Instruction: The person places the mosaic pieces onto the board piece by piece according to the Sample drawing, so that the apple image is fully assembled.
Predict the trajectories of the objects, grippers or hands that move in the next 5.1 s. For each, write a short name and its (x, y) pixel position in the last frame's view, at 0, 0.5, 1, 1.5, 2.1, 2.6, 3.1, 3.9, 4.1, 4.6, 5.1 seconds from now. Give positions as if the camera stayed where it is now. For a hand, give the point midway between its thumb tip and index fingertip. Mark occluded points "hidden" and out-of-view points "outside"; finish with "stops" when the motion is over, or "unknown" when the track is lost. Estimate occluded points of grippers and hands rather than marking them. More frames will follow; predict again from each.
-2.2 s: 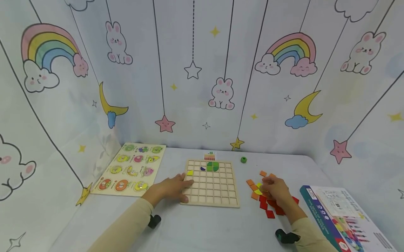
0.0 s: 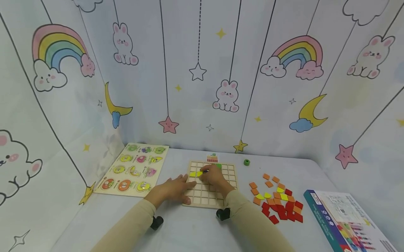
yellow square mosaic tile: (280, 190) (280, 190) (280, 190) (280, 190) (280, 190) (280, 189) (277, 183) (273, 172) (272, 169) (251, 165) (224, 165)
right hand: (201, 175) (200, 175) (230, 168) (283, 182) (280, 189) (279, 190) (280, 175) (275, 168) (273, 168) (254, 165) (227, 166)

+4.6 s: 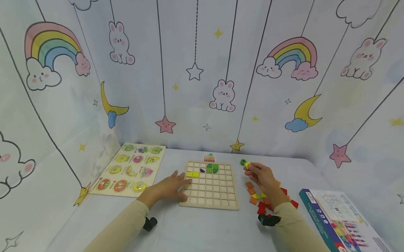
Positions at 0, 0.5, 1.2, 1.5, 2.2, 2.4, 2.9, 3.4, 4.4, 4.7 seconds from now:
yellow square mosaic tile: (247, 165) (220, 165) (202, 174) stops
yellow square mosaic tile: (263, 195) (263, 195) (263, 195) (263, 195) (263, 195) (263, 195) (263, 195) (259, 188) (253, 176) (252, 171)
right hand: (250, 164) (224, 166) (205, 175) (204, 176) (251, 173) (263, 183) (265, 193) (263, 188) (256, 171) (254, 169)

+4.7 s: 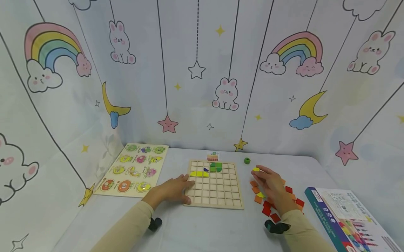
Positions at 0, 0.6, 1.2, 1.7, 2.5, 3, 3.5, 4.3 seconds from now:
yellow square mosaic tile: (256, 169) (238, 168) (213, 174) stops
right hand: (258, 168) (239, 168) (214, 175) (219, 176) (290, 188) (287, 192) (285, 195) (275, 171)

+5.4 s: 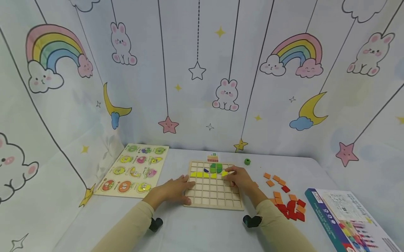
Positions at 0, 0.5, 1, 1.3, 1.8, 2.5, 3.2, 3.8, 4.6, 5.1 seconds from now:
yellow square mosaic tile: (261, 196) (261, 196) (261, 196) (261, 196) (261, 196) (260, 195) (266, 184) (258, 170) (235, 168) (226, 175)
right hand: (226, 174) (221, 176) (221, 176) (221, 177) (257, 169) (263, 197) (268, 181) (262, 170) (238, 169) (229, 177)

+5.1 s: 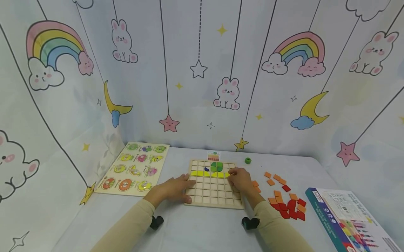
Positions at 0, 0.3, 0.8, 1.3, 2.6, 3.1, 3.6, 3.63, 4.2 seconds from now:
orange square mosaic tile: (282, 181) (282, 181) (282, 182) (282, 182) (229, 179) stops
right hand: (230, 176) (229, 177) (271, 168) (284, 181) (230, 181) (231, 185) (242, 182) (239, 184) (261, 168)

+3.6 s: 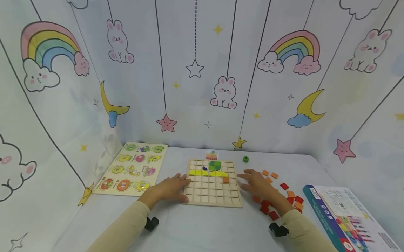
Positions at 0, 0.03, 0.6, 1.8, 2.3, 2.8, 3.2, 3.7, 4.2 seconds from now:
orange square mosaic tile: (275, 175) (275, 175) hidden (244, 175) (227, 186) stops
orange square mosaic tile: (268, 180) (268, 180) (268, 180) (268, 180) (268, 180) (268, 180) (268, 180) (268, 180) (265, 171)
right hand: (239, 181) (237, 182) (258, 166) (246, 177) (229, 188) (227, 190) (256, 167) (271, 181) (265, 168)

